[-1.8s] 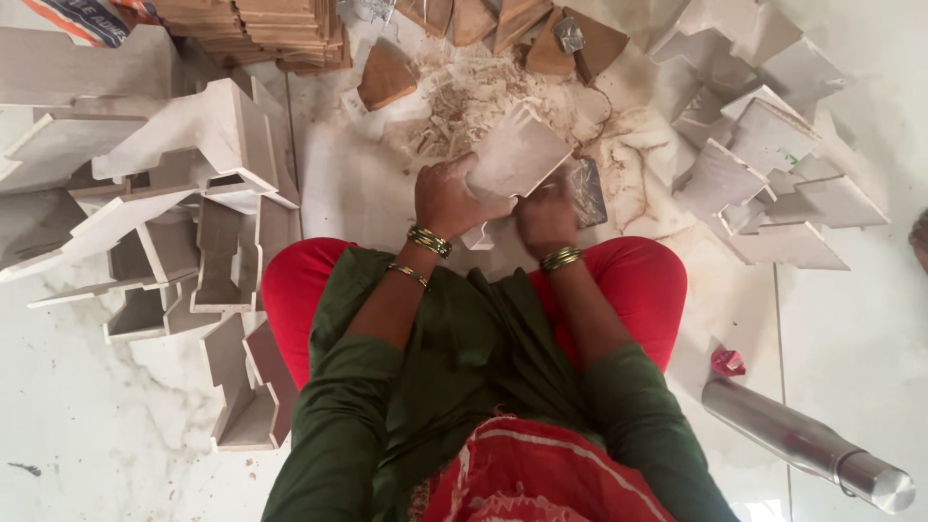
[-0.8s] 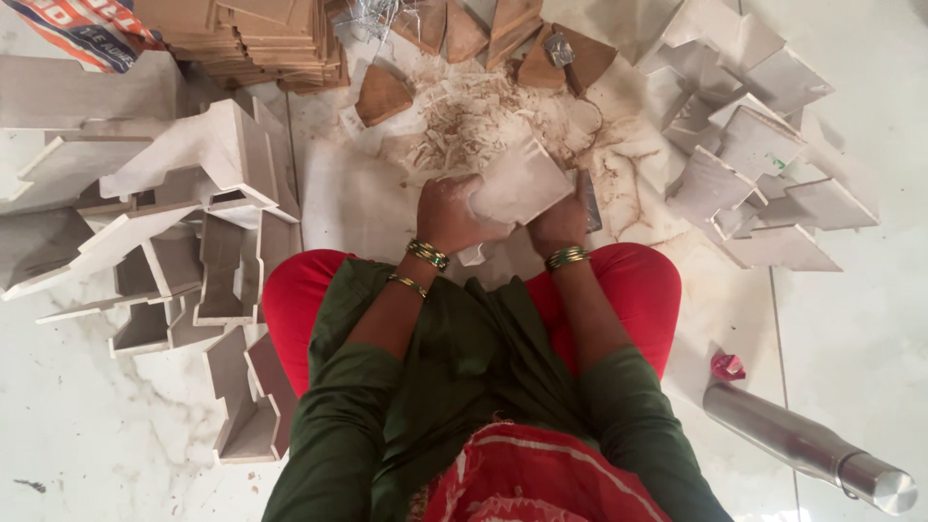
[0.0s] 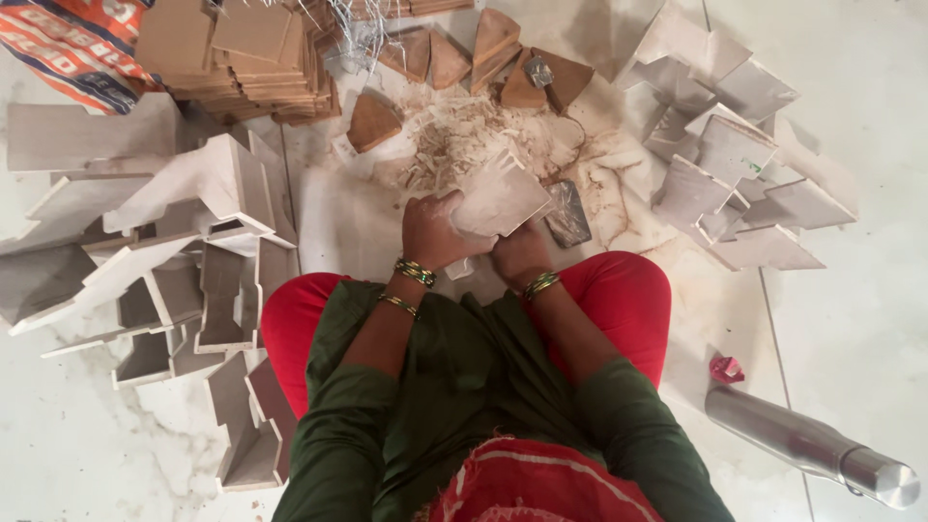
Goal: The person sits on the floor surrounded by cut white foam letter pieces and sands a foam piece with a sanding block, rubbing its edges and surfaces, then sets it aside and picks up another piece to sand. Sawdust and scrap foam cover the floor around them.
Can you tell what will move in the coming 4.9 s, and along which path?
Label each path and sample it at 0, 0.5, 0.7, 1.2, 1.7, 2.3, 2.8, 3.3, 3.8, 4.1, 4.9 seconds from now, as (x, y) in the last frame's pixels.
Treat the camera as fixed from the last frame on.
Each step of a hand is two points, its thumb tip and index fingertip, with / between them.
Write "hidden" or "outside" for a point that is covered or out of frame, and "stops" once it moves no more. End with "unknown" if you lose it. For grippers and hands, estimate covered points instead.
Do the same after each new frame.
white U-shaped foam piece: (499, 204) (501, 199) (508, 209) (511, 206) (514, 202) (513, 198) (507, 193) (496, 175) (499, 187) (493, 183) (488, 184)
left hand: (492, 238)/(463, 208) (494, 235)/(464, 205) (498, 242)/(475, 197) (499, 240)/(476, 203) (500, 236)/(476, 195) (500, 230)/(477, 194) (498, 229)/(470, 195) (490, 216)/(461, 180) (492, 224)/(463, 187) (487, 219)/(456, 190) (482, 221)/(453, 185)
right hand: (487, 236)/(484, 210) (488, 235)/(484, 207) (514, 212)/(519, 178) (508, 214)/(508, 188) (515, 205)/(518, 170) (513, 206)/(509, 177) (506, 209)/(507, 175) (504, 211)/(501, 194) (515, 205)/(508, 178) (484, 247)/(472, 236) (492, 221)/(490, 198)

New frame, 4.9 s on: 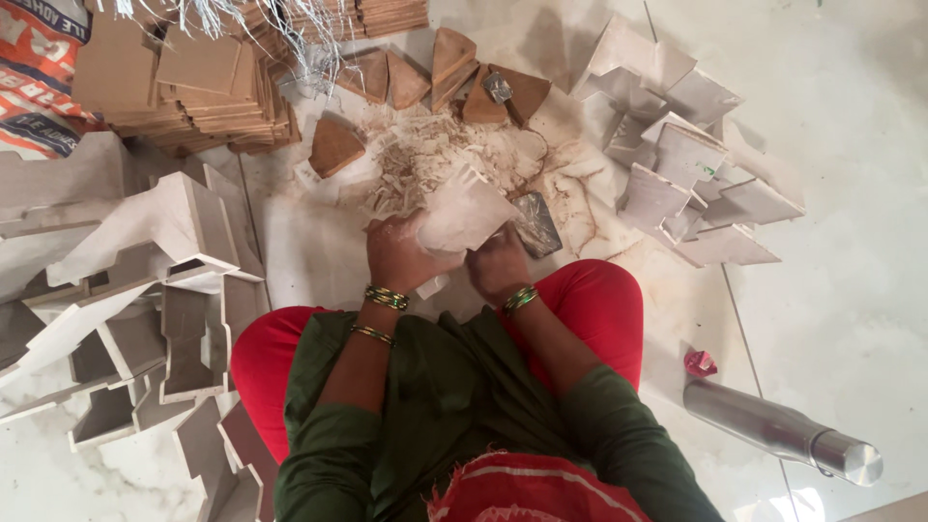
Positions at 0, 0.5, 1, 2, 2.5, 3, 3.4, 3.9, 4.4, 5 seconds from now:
white U-shaped foam piece: (463, 218) (460, 219) (459, 216) (455, 208) (450, 207) (444, 204) (444, 200) (457, 214) (457, 226) (455, 230)
small sanding block: hidden hidden hidden hidden hidden (491, 223) (449, 257) (495, 225) (497, 197) (484, 204)
left hand: (459, 254)/(428, 221) (458, 254)/(428, 219) (455, 252)/(423, 218) (452, 242)/(420, 208) (448, 246)/(415, 215) (450, 240)/(414, 211) (441, 224)/(410, 208) (431, 211)/(438, 206) (446, 233)/(448, 217) (452, 235)/(451, 216)
right hand: (470, 253)/(465, 230) (469, 261)/(462, 240) (462, 273)/(456, 254) (453, 266)/(451, 254) (457, 262)/(446, 243) (472, 242)/(467, 217) (466, 273)/(436, 257) (493, 218)/(488, 200) (502, 222)/(493, 190) (486, 229)/(478, 197)

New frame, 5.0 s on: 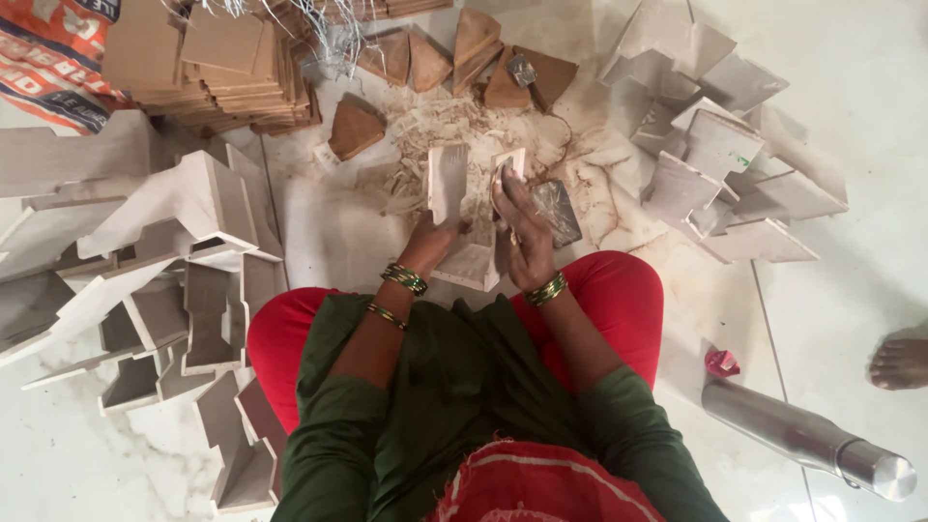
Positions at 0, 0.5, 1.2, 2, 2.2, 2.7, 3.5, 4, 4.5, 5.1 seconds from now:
white U-shaped foam piece: (474, 215) (470, 208) (436, 172) (440, 170) (447, 175) (470, 180) (466, 176) (472, 184) (484, 194) (482, 199)
small sanding block: (503, 188) (514, 179) (495, 190) (508, 194) (509, 189) (466, 221) (485, 195) (498, 193) (477, 227) (491, 202)
left hand: (470, 220)/(470, 201) (468, 215)/(465, 202) (441, 194)/(446, 190) (445, 186)/(454, 186) (455, 194)/(473, 193) (449, 186)/(474, 183) (437, 184)/(465, 176) (451, 196)/(478, 189) (459, 196)/(486, 192) (463, 200)/(489, 199)
right hand: (504, 215)/(497, 182) (511, 208)/(510, 175) (499, 227)/(488, 199) (511, 227)/(503, 196) (510, 228)/(504, 191) (480, 254)/(456, 229) (496, 237)/(478, 207) (495, 229)/(480, 205) (488, 260)/(470, 236) (496, 241)/(474, 211)

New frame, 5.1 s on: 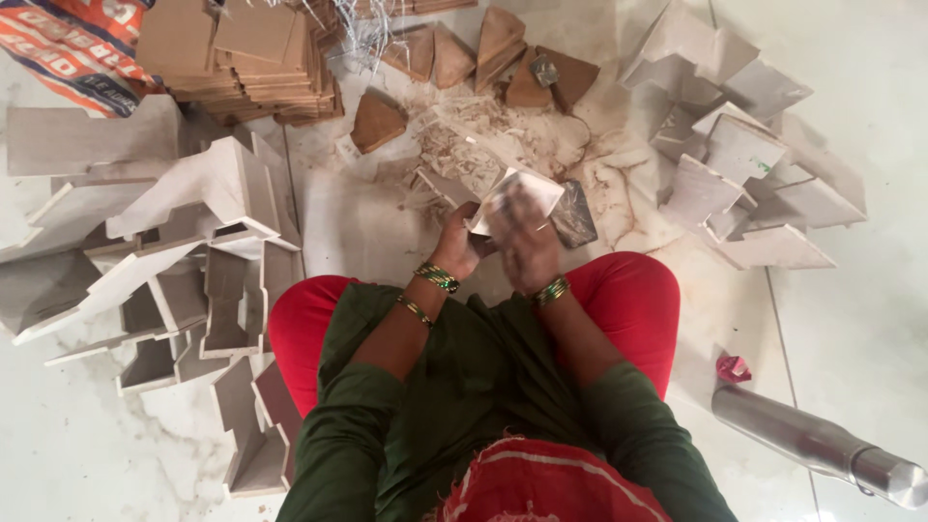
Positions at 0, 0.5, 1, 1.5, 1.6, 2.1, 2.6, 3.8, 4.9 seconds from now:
white U-shaped foam piece: (496, 193) (480, 180) (470, 167) (457, 161) (451, 158) (446, 160) (448, 162) (449, 163) (442, 182)
small sanding block: (506, 196) (521, 184) (540, 188) (525, 185) (526, 181) (513, 207) (540, 184) (538, 202) (525, 232)
left hand: (477, 193)/(503, 194) (455, 189)/(484, 182) (461, 187)/(482, 182) (464, 190)/(464, 179) (459, 191)/(464, 180) (455, 194)/(468, 187) (454, 193)/(469, 188) (450, 192)/(465, 194) (459, 188)/(460, 181)
right hand: (509, 235)/(489, 204) (522, 209)/(506, 187) (540, 205)/(543, 173) (540, 213)/(529, 186) (532, 218)/(528, 186) (519, 234)/(511, 204) (540, 215)/(536, 185) (538, 206)/(536, 182) (537, 212)/(533, 208)

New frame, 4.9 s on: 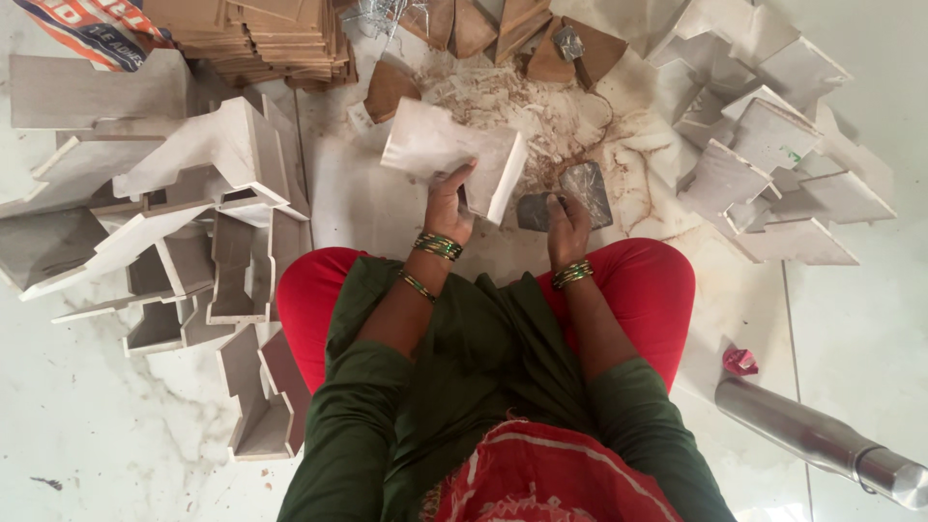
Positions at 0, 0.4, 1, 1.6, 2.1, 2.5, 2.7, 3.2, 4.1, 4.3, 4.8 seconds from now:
white U-shaped foam piece: (455, 155) (446, 164) (451, 161) (454, 159) (454, 151) (454, 131) (444, 112) (456, 119) (451, 136) (451, 138) (454, 145)
small sanding block: (538, 212) (546, 204) (491, 211) (491, 210) (513, 188) (489, 192) (499, 182) (497, 193) (524, 164) (492, 196) (499, 189)
left hand: (473, 162)/(473, 154) (474, 161)/(482, 158) (476, 158)/(479, 171) (476, 157)/(482, 162) (483, 154)/(481, 163) (482, 135)/(483, 140) (476, 112)/(480, 126) (467, 119)/(480, 117) (472, 143)/(462, 176) (469, 156)/(464, 184) (469, 161)/(463, 189)
right hand: (552, 191)/(547, 186) (574, 191)/(570, 186) (514, 248)/(485, 218) (513, 242)/(487, 219) (516, 220)/(500, 194) (503, 221)/(485, 202) (501, 215)/(484, 196) (500, 234)/(483, 205) (516, 197)/(499, 173) (497, 223)/(487, 205) (507, 219)/(488, 201)

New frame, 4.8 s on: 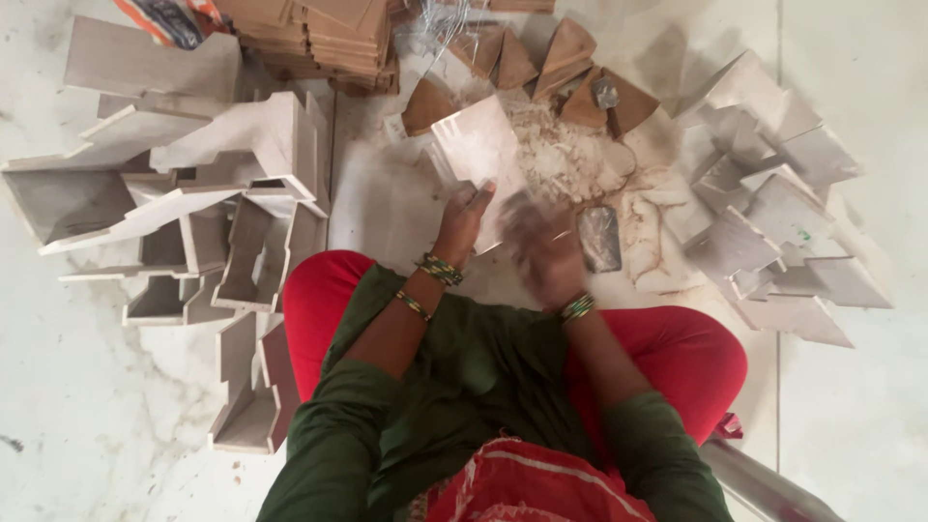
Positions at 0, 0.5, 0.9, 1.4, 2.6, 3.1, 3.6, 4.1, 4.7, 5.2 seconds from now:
white U-shaped foam piece: (478, 165) (512, 187) (515, 203) (516, 206) (511, 205) (517, 196) (509, 200) (509, 194) (501, 191) (496, 187)
small sanding block: (518, 216) (539, 195) (548, 189) (548, 185) (578, 186) (524, 206) (554, 191) (530, 206) (555, 197) (555, 192)
left hand: (491, 184)/(480, 209) (531, 243)/(513, 222) (517, 274)/(499, 244) (516, 266)/(508, 244) (509, 258)/(506, 247) (519, 253)/(515, 245) (512, 254)/(506, 243) (511, 245)/(506, 238) (506, 244)/(502, 232) (498, 244)/(504, 221)
right hand: (520, 246)/(505, 226) (532, 230)/(522, 210) (537, 216)/(530, 192) (540, 216)/(534, 189) (557, 213)/(560, 185) (520, 224)/(517, 201) (540, 221)/(527, 202) (523, 231)/(524, 202) (555, 228)/(547, 201) (553, 231)/(534, 205)

